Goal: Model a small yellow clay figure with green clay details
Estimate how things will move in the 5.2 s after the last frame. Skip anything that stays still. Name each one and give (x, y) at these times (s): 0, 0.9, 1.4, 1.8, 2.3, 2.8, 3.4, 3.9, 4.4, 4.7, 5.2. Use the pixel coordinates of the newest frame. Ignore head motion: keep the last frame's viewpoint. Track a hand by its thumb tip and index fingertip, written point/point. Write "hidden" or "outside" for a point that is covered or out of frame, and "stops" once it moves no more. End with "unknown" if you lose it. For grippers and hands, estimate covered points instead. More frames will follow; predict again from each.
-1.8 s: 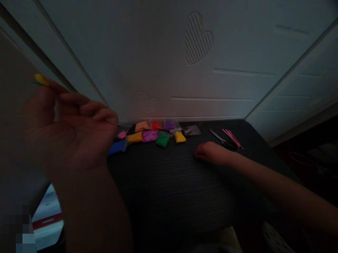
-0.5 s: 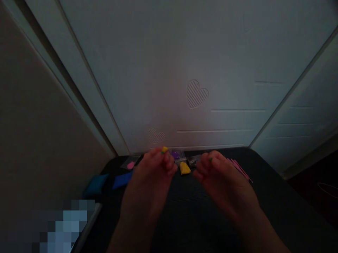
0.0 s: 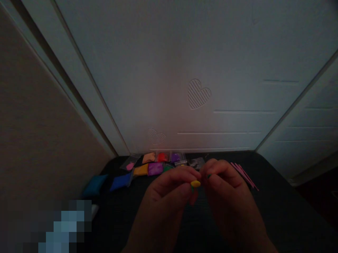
small yellow clay figure: (195, 184) (195, 181) (196, 182) (208, 215) (213, 229) (212, 230) (215, 242) (204, 178) (193, 189) (193, 193) (193, 195)
tiny green clay piece: (209, 176) (201, 177) (203, 178) (219, 203) (215, 216) (216, 220) (217, 229) (226, 169) hidden hidden hidden
left hand: (193, 185)/(194, 181) (189, 184)/(192, 177) (191, 185)/(192, 180) (201, 218)/(206, 216) (206, 230)/(213, 229) (204, 232)/(212, 233) (206, 243)/(209, 241) (201, 181)/(201, 179) (192, 191)/(193, 190) (191, 193)/(193, 193) (189, 190)/(193, 188)
right hand: (209, 180)/(211, 179) (203, 181)/(204, 176) (204, 184)/(205, 182) (219, 207)/(219, 205) (215, 220)/(218, 217) (216, 225)/(220, 223) (217, 231)/(221, 230) (228, 172)/(230, 169) (214, 175)/(213, 175) stops

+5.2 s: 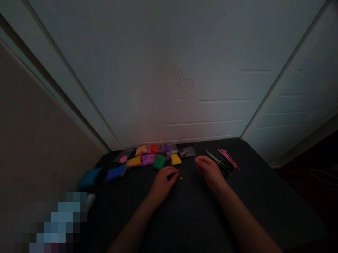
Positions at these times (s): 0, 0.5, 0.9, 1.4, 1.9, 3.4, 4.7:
tiny green clay piece: hidden (197, 161) (184, 166) (184, 168) (183, 168) (183, 164) (183, 164)
left hand: (177, 174)/(181, 172) (175, 172)/(179, 163) (169, 172)/(176, 165) (167, 170)/(177, 168) (168, 169)/(178, 169) (169, 168)/(179, 164) (170, 168)/(179, 164)
right hand: (197, 161)/(197, 161) (198, 167)/(198, 163) (189, 169)/(185, 166) (189, 170)/(185, 169) (191, 169)/(185, 167) (189, 169)/(185, 163) (188, 168)/(184, 163)

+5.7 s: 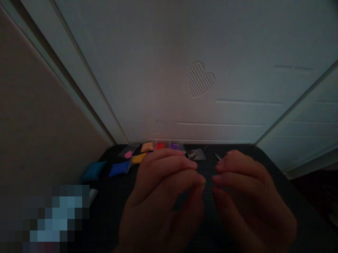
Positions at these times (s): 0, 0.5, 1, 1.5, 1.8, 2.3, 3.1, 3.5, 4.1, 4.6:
left hand: (188, 183)/(201, 181) (193, 186)/(207, 183) (194, 187)/(209, 184) (196, 187)/(211, 186) (195, 187)/(210, 185) (196, 184)/(209, 182) (197, 189)/(210, 186) (194, 185)/(205, 180) (195, 183)/(203, 182) (199, 188)/(208, 186)
right hand: (216, 192)/(214, 184) (214, 189)/(215, 182) (216, 190)/(217, 181) (219, 189)/(217, 183) (218, 187)/(217, 185) (217, 190)/(215, 184) (220, 195)/(214, 190) (217, 198)/(210, 184) (219, 193)/(216, 175) (217, 192)/(216, 181)

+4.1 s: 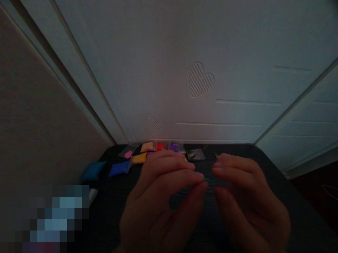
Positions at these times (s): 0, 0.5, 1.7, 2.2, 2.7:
left hand: (193, 182)/(201, 180) (198, 187)/(206, 184) (195, 185)/(206, 182) (195, 185)/(205, 179) (196, 181)/(210, 174)
right hand: (217, 191)/(214, 173) (215, 190)/(214, 180) (216, 188)/(214, 179) (217, 185)/(215, 183) (214, 179)/(213, 181)

